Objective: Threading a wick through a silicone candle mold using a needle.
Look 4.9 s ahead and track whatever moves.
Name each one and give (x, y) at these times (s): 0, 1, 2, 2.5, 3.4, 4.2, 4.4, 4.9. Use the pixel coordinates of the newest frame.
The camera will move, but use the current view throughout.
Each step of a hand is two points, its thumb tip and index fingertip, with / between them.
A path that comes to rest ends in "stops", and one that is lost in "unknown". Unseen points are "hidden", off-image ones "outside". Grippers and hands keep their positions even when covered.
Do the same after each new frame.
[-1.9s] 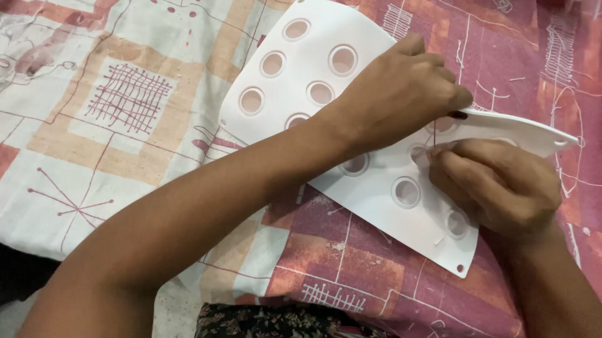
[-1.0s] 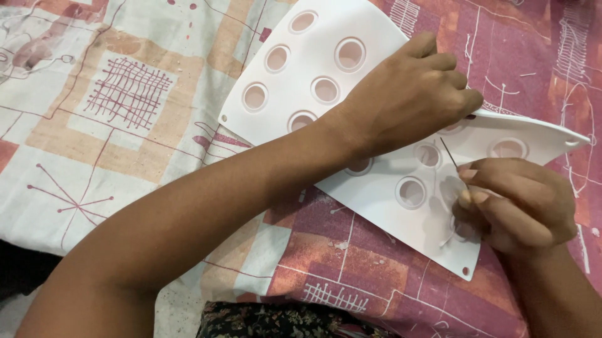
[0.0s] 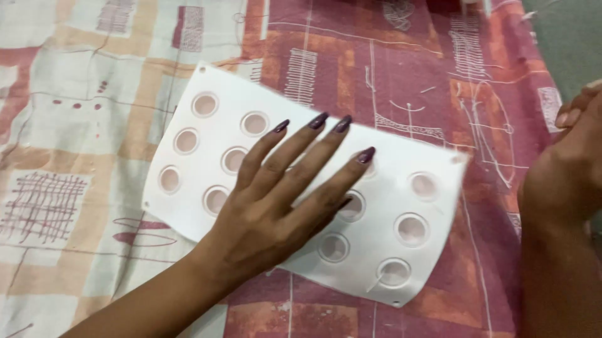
white silicone candle mold: (296, 183) (302, 196) (325, 154) stops
white wick string: (452, 98) (455, 122) (475, 114) (476, 113) (387, 145) (338, 150) (336, 156) (339, 169)
left hand: (351, 212)/(368, 166) (440, 171)/(416, 155) (460, 103)/(460, 95) (455, 88)/(446, 85) (390, 149)/(387, 134) (378, 143)/(378, 138) (380, 145)/(384, 136) (382, 155)/(383, 148)

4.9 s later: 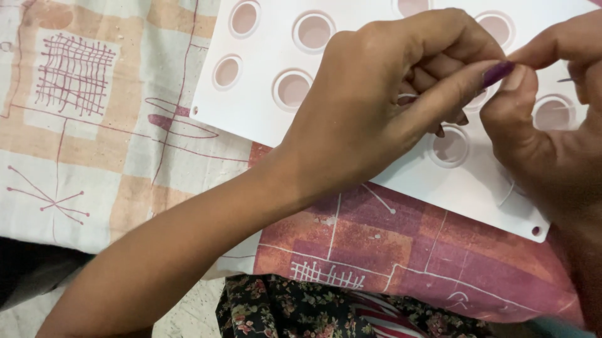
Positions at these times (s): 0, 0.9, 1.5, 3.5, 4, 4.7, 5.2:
metal needle: (567, 80) (573, 88) (560, 68) (542, 8) (507, 43) (555, 34) (601, 34)
white wick string: (407, 96) (408, 80) (420, 88) (471, 23) (484, 35) (506, 38) (518, 58)
left hand: (494, 77)/(498, 64) (472, 77)/(484, 60) (477, 74)/(475, 61) (448, 37)/(466, 17) (458, 38)/(464, 28) (475, 57)/(495, 40) (475, 70)/(492, 51)
right hand: (521, 93)/(531, 76) (489, 88)/(509, 71) (495, 71)/(514, 73) outside/(582, 22) (509, 56)/(505, 31) (562, 42)/(572, 23) (533, 76)/(536, 53)

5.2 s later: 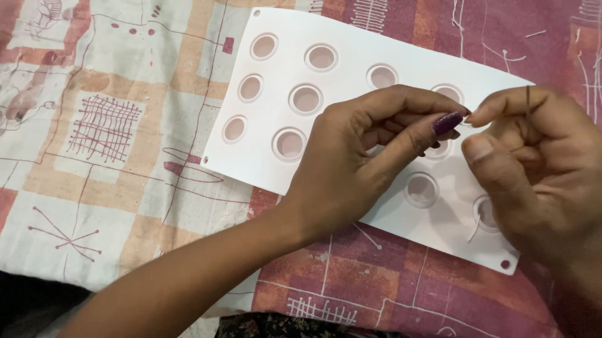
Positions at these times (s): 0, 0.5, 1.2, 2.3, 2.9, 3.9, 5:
metal needle: (528, 105) (553, 132) (460, 137) (551, 106) (536, 116) hidden (543, 121)
white wick string: (465, 122) (443, 131) (433, 108) (394, 148) (456, 133) (345, 37) (462, 144)
left hand: (434, 130)/(447, 116) (448, 150)/(449, 120) (423, 119)/(430, 110) (442, 144)/(452, 124) (437, 150)/(440, 137) (319, 20)/(331, 33) (452, 164)/(457, 141)
right hand: (482, 134)/(485, 116) (477, 130)/(480, 118) (463, 138)/(459, 129) (476, 135)/(477, 125) (465, 134)/(468, 128) (508, 90)/(503, 84) (479, 141)/(476, 133)

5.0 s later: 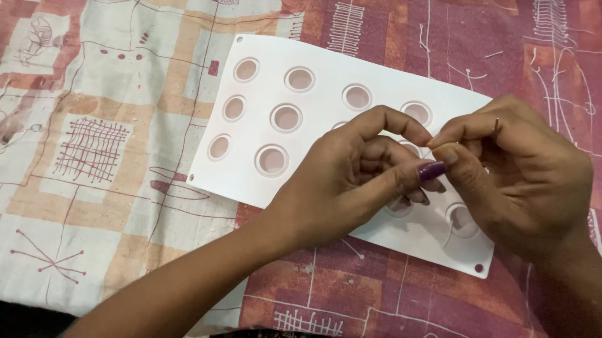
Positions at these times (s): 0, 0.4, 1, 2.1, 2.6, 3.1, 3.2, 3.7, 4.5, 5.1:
metal needle: (496, 130) (490, 124) (432, 141) (430, 143) (429, 143) (427, 145) (426, 146) (421, 147) stops
white wick string: (429, 152) (430, 144) (366, 142) (369, 150) (368, 154) (367, 155) (366, 157) (365, 160) (405, 137) (408, 138)
left hand: (420, 169)/(425, 149) (411, 158)/(420, 144) (401, 143)/(411, 125) (402, 152)/(402, 145) (401, 151)/(401, 147) (402, 151)/(401, 147) (400, 149)/(403, 146) (396, 151)/(403, 144) (393, 152)/(398, 148) (397, 152)/(401, 143)
right hand: (444, 148)/(442, 142) (447, 142)/(449, 140) (432, 154)/(421, 161) (432, 159)/(419, 161) (435, 160)/(420, 163) (430, 163)/(417, 164) (428, 164)/(416, 165) (423, 165)/(410, 165) (421, 167)/(408, 163) (419, 169)/(405, 165)

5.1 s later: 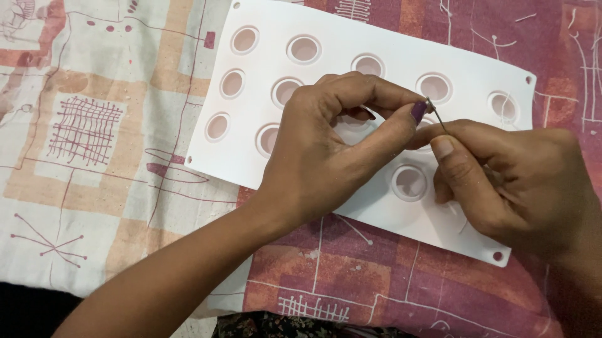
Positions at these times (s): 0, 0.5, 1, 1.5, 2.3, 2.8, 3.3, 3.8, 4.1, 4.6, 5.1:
white wick string: (427, 104) (430, 110) (430, 110) (429, 113) (432, 114) (432, 111) (429, 108) (440, 105) (438, 104) (435, 111) (435, 100)
left hand: (414, 120)/(418, 111) (413, 126)/(416, 123) (414, 127)/(414, 129) (413, 128)/(414, 128) (413, 129)/(414, 126) (414, 129)/(423, 121) (411, 127)/(412, 87) (429, 128)/(425, 110) (428, 125)/(418, 113) (423, 126)/(410, 116) (415, 123)/(409, 109)
right hand: (438, 143)/(422, 139) (450, 151)/(425, 170) (441, 157)/(418, 168) (446, 154)/(420, 174) (445, 161)/(419, 185) (440, 160)/(413, 179) (446, 153)/(413, 155) (445, 148)/(428, 142) (440, 150)/(430, 142) (438, 151)/(428, 139) (450, 144)/(424, 143)

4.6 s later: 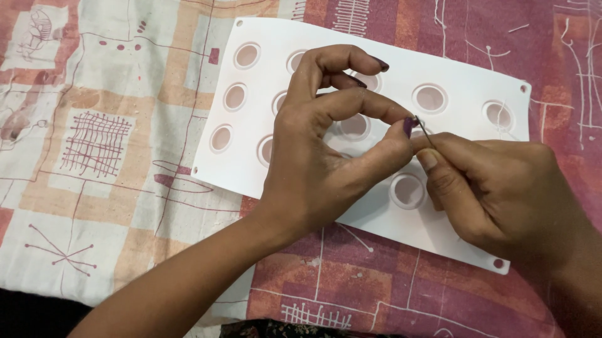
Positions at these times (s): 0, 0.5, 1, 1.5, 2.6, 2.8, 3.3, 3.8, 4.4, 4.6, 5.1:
metal needle: (426, 136) (436, 126) (427, 134) (433, 124) (563, 64) (474, 141) (472, 152) (470, 163) (466, 158) (473, 153) hidden
white wick string: (421, 124) (421, 114) (419, 122) (417, 113) (444, 122) (433, 130) (442, 123) (438, 138) (422, 134) (428, 128) hidden
left hand: (407, 140)/(395, 130) (400, 137)/(395, 123) (411, 143)/(401, 123) (411, 146)/(392, 133) (404, 137)/(412, 115) (410, 142)/(413, 127) (409, 144)/(402, 135) (411, 146)/(411, 131) (407, 149)/(405, 137) (407, 150)/(408, 137) (409, 141)/(407, 124)
right hand: (428, 162)/(419, 150) (439, 155)/(416, 154) (431, 162)/(421, 180) (446, 152)/(421, 151) (491, 111)/(496, 92) (438, 147)/(449, 117) (472, 121)/(479, 110) (428, 146)/(444, 122) (433, 142)/(440, 126) (439, 141)/(453, 120) (466, 129)/(473, 99)

